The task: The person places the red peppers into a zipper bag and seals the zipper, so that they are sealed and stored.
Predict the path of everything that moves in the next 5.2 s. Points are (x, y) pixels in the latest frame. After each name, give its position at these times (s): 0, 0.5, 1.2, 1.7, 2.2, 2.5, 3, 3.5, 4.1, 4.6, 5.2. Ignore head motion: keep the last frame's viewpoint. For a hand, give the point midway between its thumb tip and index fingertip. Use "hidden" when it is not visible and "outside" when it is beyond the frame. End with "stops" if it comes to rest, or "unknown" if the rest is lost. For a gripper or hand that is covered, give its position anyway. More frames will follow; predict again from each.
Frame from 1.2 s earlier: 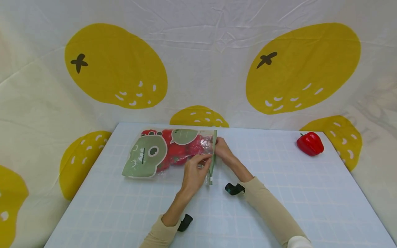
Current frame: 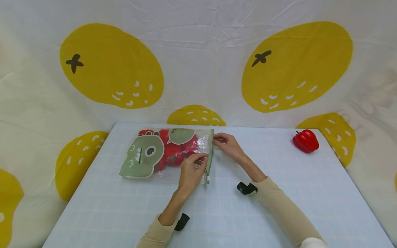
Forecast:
red bell pepper: (306, 141) (306, 141) (306, 141) (306, 141) (306, 141) (306, 141) (306, 141) (305, 140) (304, 141) (302, 141) (296, 142)
right hand: (212, 140) (224, 137) (242, 135) (257, 133) (273, 131) (284, 130) (298, 130) (304, 132) (305, 135) (306, 135) (301, 134)

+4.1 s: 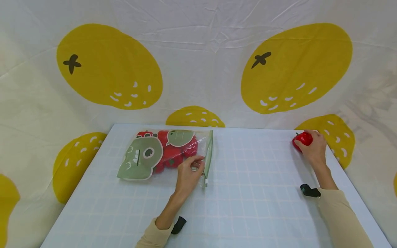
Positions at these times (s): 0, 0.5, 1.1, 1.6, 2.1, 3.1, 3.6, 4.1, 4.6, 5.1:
red bell pepper: (304, 143) (302, 143) (295, 143) (287, 142) (277, 142) (249, 143) (234, 143) (222, 146) (212, 149) (205, 149)
right hand: (304, 136) (305, 136) (300, 135) (293, 134) (284, 135) (255, 136) (240, 136) (227, 138) (217, 141) (211, 143)

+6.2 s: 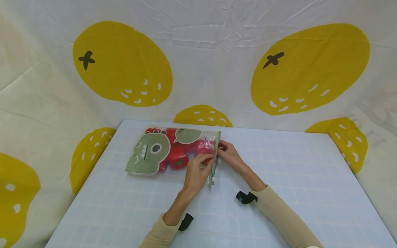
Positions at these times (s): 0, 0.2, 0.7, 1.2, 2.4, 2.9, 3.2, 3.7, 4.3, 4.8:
red bell pepper: (205, 148) (203, 149) (199, 150) (196, 152) stops
left hand: (214, 160) (214, 160) (214, 160) (215, 160) (215, 163) (212, 171) (209, 177) (209, 187) (213, 195) (215, 193)
right hand: (213, 145) (212, 145) (207, 146) (205, 149) (217, 151) (222, 159) (224, 164) (225, 173) (216, 184) (212, 187)

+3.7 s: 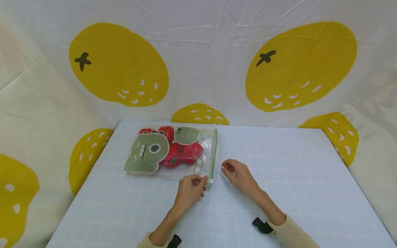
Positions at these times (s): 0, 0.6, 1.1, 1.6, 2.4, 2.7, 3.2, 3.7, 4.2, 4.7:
left hand: (207, 183) (211, 191) (213, 189) (213, 187) stops
right hand: (222, 170) (213, 181) (209, 184) (211, 180) (212, 169) (213, 165) (213, 160) (212, 155) (212, 150) (212, 146)

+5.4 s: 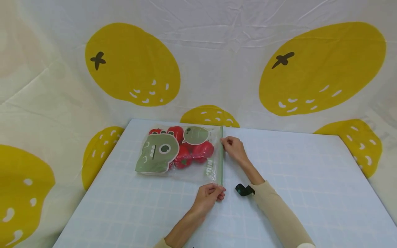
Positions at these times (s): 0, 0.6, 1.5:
right hand: (222, 142) (222, 136) (222, 130)

